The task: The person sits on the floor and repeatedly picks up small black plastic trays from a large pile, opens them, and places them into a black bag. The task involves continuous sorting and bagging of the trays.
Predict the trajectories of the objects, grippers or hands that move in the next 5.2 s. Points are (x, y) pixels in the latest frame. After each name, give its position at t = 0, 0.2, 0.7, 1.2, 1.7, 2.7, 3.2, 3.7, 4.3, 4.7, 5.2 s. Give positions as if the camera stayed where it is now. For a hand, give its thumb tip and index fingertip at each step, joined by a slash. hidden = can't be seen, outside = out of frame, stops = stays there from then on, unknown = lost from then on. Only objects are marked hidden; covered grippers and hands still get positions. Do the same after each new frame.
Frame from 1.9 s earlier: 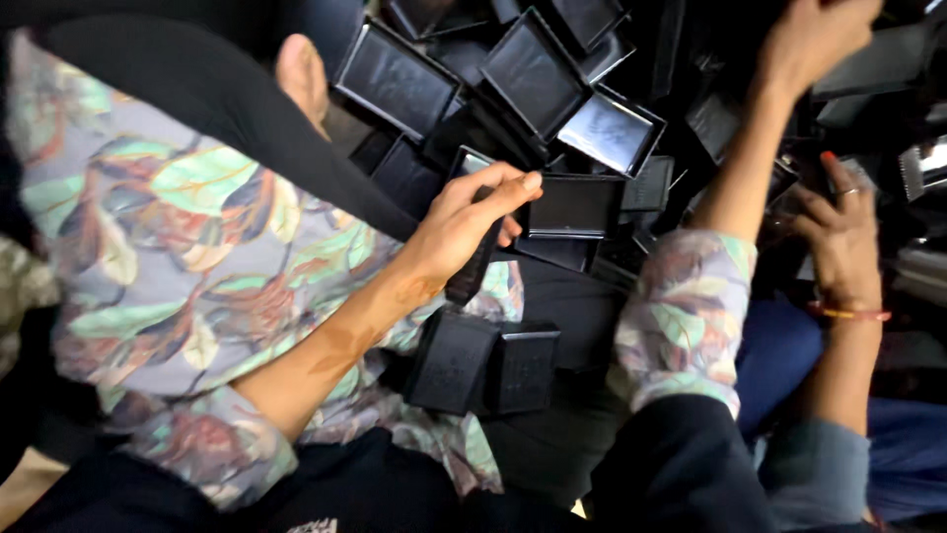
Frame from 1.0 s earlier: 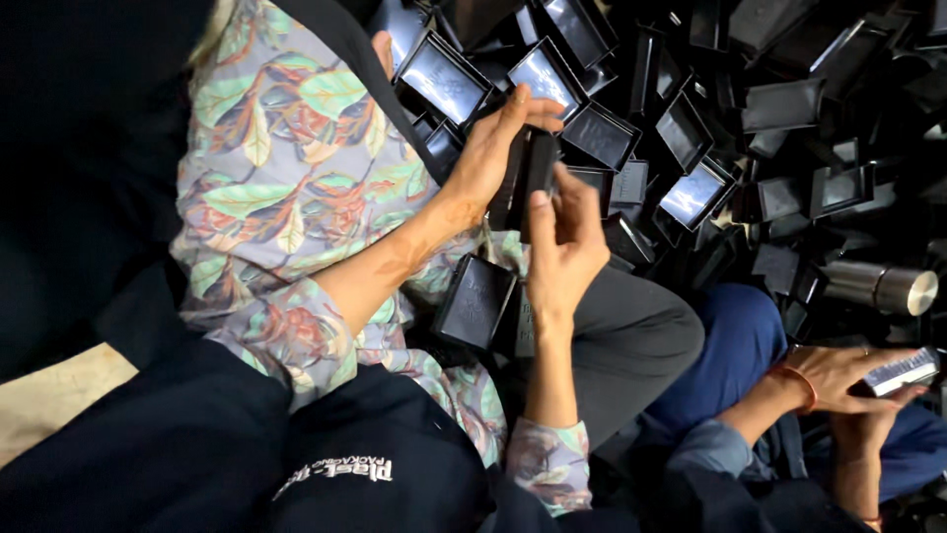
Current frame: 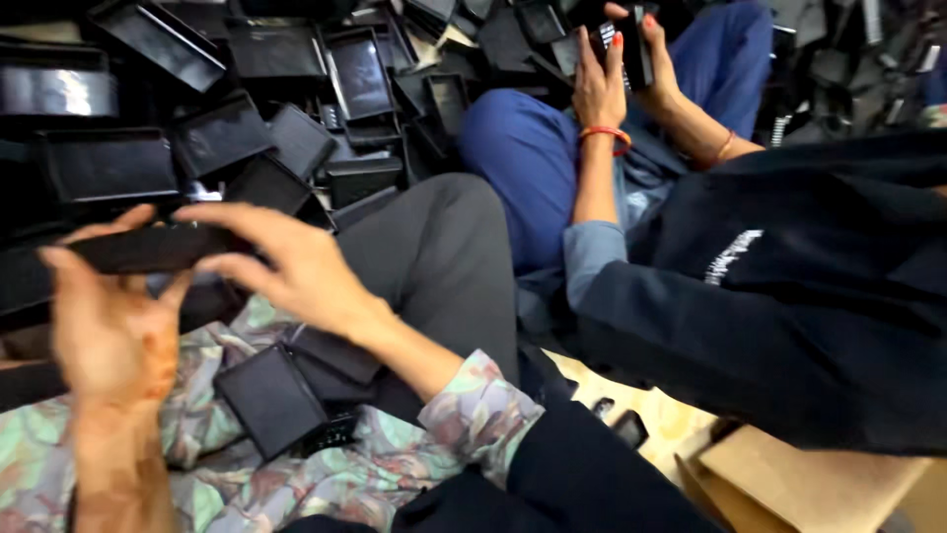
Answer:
black plastic box: (271, 400) (271, 400) (343, 460) (314, 463) (340, 452) outside hidden hidden hidden hidden hidden
black plastic box: (334, 360) (334, 360) (316, 371) (364, 423) (371, 370) (451, 513) hidden hidden hidden hidden hidden
black plastic tray: (155, 249) (192, 260) (364, 381) (329, 380) (377, 306) (421, 364) hidden hidden hidden hidden hidden
left hand: (40, 281)/(105, 264) (121, 266)/(140, 243) (331, 426)/(289, 354) (330, 476)/(277, 408) (347, 472)/(316, 396) (428, 484)/(357, 383) unknown
right hand: (214, 281)/(204, 233) (220, 239)/(228, 196) (342, 351)/(337, 325) (339, 424)/(299, 343) (390, 356)/(354, 244) (459, 410)/(479, 308) unknown

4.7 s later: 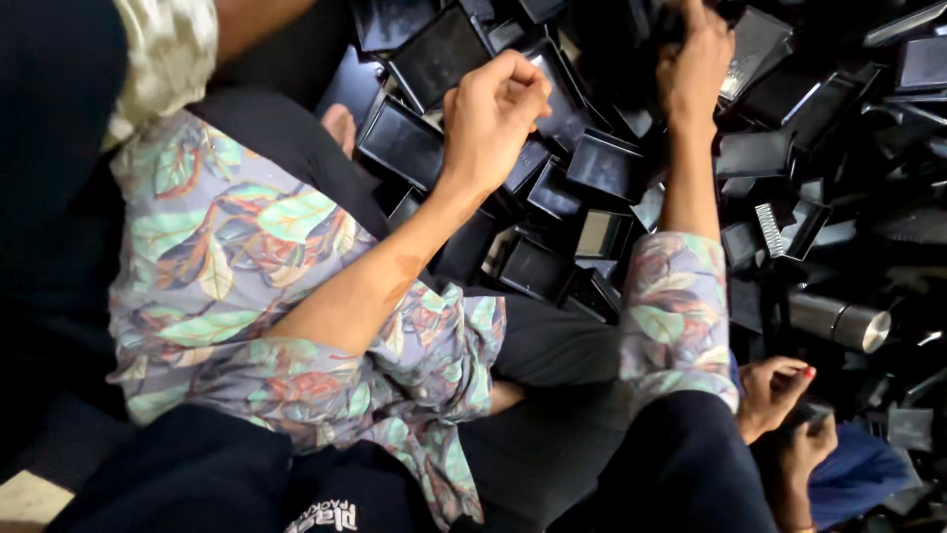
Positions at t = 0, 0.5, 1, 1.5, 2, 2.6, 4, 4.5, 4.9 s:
black plastic tray: hidden (548, 153) (571, 179) (545, 198) (540, 166) (595, 194) (472, 387) stops
black ribbed plastic tray: hidden hidden hidden hidden hidden hidden (522, 188) (545, 211) (544, 229)
left hand: (549, 79)/(544, 86) (560, 119)/(542, 112) (584, 89)/(564, 68) (564, 93)/(574, 90) (551, 104)/(567, 129) (594, 136)/(574, 133) (548, 126)/(554, 146) (578, 164)/(578, 185) (586, 180)/(579, 191)
right hand: (682, 45)/outside (525, 173)/(595, 69) (577, 162)/(614, 100) (582, 193)/(591, 163) (758, 260)/(760, 248) (809, 300)/(834, 284) unknown

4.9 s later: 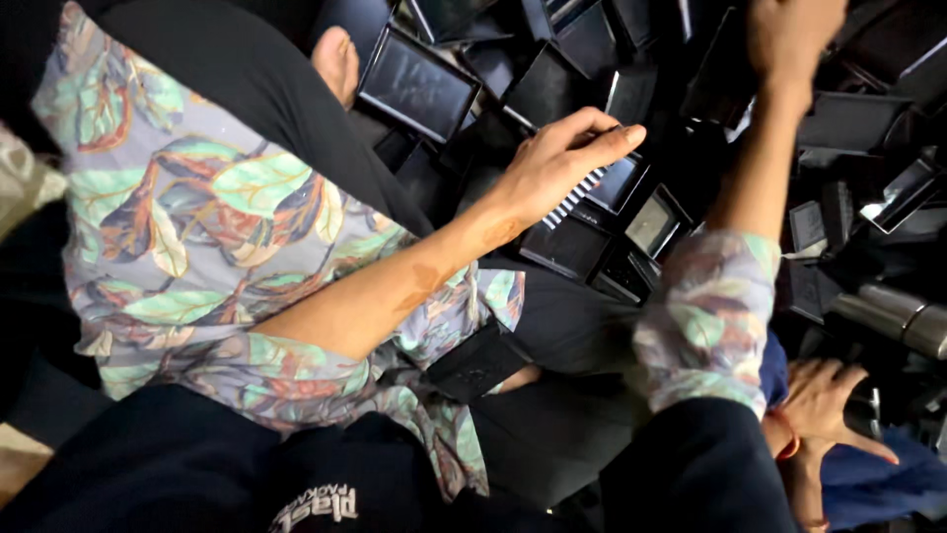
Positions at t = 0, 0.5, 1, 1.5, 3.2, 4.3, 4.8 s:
black ribbed plastic tray: (574, 192) (567, 172) (589, 136) (609, 104) hidden hidden hidden
left hand: (632, 135)/(622, 148) (623, 106)/(611, 108) (637, 48)/(627, 68) (635, 34)/(638, 47) (601, 101)/(586, 109) outside outside

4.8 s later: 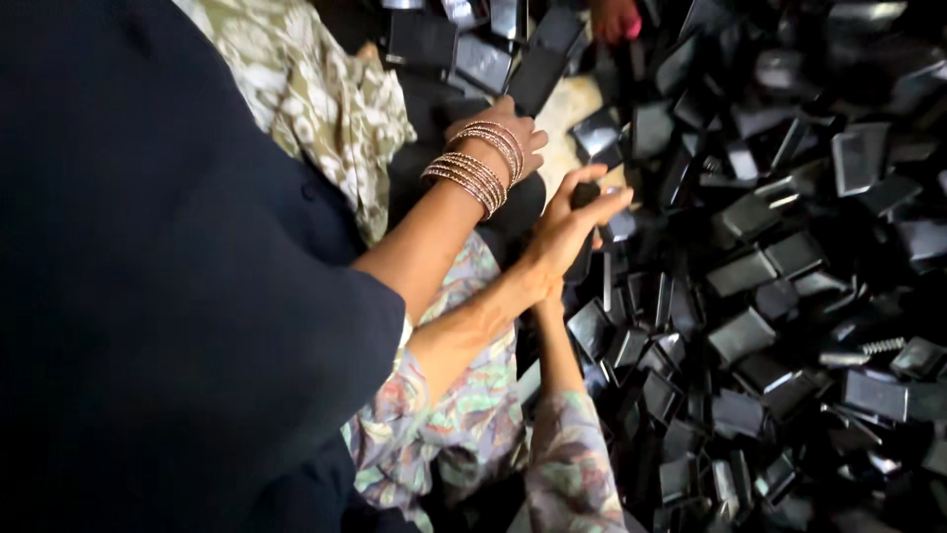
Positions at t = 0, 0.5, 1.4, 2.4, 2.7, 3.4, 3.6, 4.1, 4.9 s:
black ribbed plastic tray: (583, 230) (609, 229) (609, 289) (616, 297) (658, 326) hidden hidden hidden hidden
black ribbed plastic tray: hidden hidden hidden hidden hidden (599, 146) (599, 129) (607, 249) (617, 288)
left hand: (619, 202)/(606, 180) (642, 232)/(623, 216) (620, 218)/(637, 252) (598, 232)/(611, 254) (649, 294)/(645, 284) (618, 256)/(617, 286) (602, 248)/(607, 279) (596, 213)/(584, 207) (616, 222)/(634, 237)
right hand: (539, 242)/(550, 234) (537, 244)/(552, 214) (648, 296)/(635, 286) (603, 318)/(644, 300) (655, 349)/(685, 331) (615, 160)/(620, 157) (602, 114)/(613, 110) (618, 261)/(615, 233) (607, 299)/(635, 257)

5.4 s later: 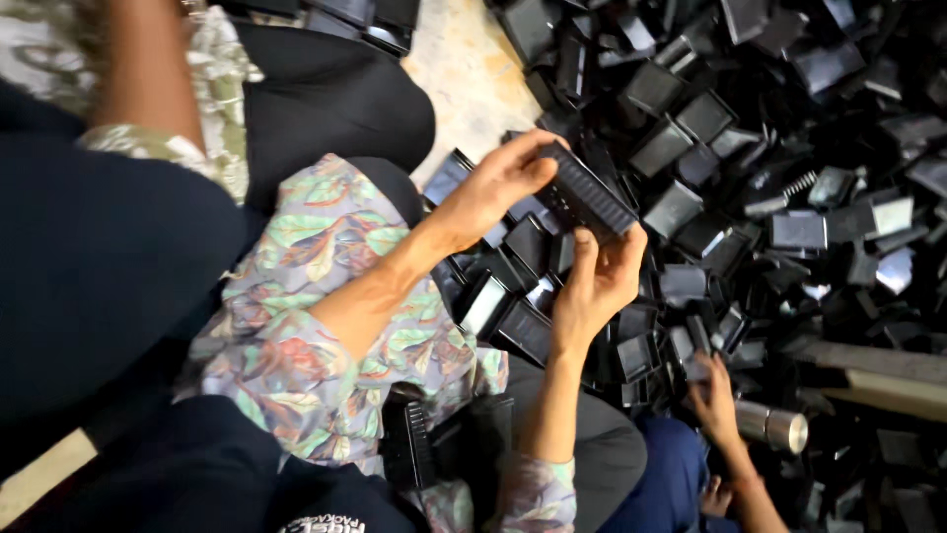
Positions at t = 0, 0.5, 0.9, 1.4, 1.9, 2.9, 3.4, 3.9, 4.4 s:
black ribbed plastic tray: (583, 197) (468, 443) (419, 453) (419, 453) (419, 453) (419, 453) (419, 453) (419, 453) (404, 468)
black ribbed plastic tray: hidden (459, 182) (461, 179) (547, 147) (521, 152) (528, 162) (586, 188) (537, 419) (471, 444)
black plastic lid: hidden (530, 148) (530, 148) (554, 160) (578, 172) (539, 151) hidden hidden hidden
left hand: (545, 155)/(558, 157) (477, 90)/(490, 102) (476, 96)/(480, 111) (525, 121)/(539, 104) (515, 105)/(540, 85) (503, 114)/(529, 123) (555, 161)/(559, 151) (504, 308)/(484, 319) (393, 480)/(425, 418)
right hand: (590, 246)/(617, 227) (696, 368)/(696, 357) (669, 425)/(660, 403) (658, 385)/(661, 357) (678, 342)/(696, 328) (513, 167)/(533, 138) (599, 221)/(627, 199) (566, 390)/(565, 386) (467, 460)/(488, 397)

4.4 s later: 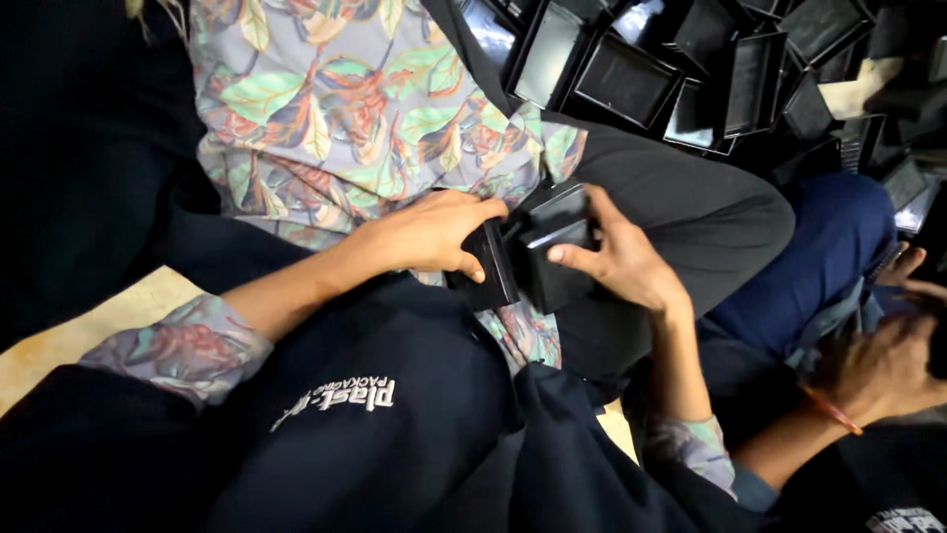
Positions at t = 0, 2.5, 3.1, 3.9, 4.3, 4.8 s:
black embossed plastic lid: hidden hidden (726, 69) (596, 24) (613, 20) (588, 16)
right hand: (553, 253)/(575, 182) (535, 35)/outside (759, 84)/(753, 78) (586, 51)/(623, 6) (620, 45)/outside (570, 76)/(630, 10)

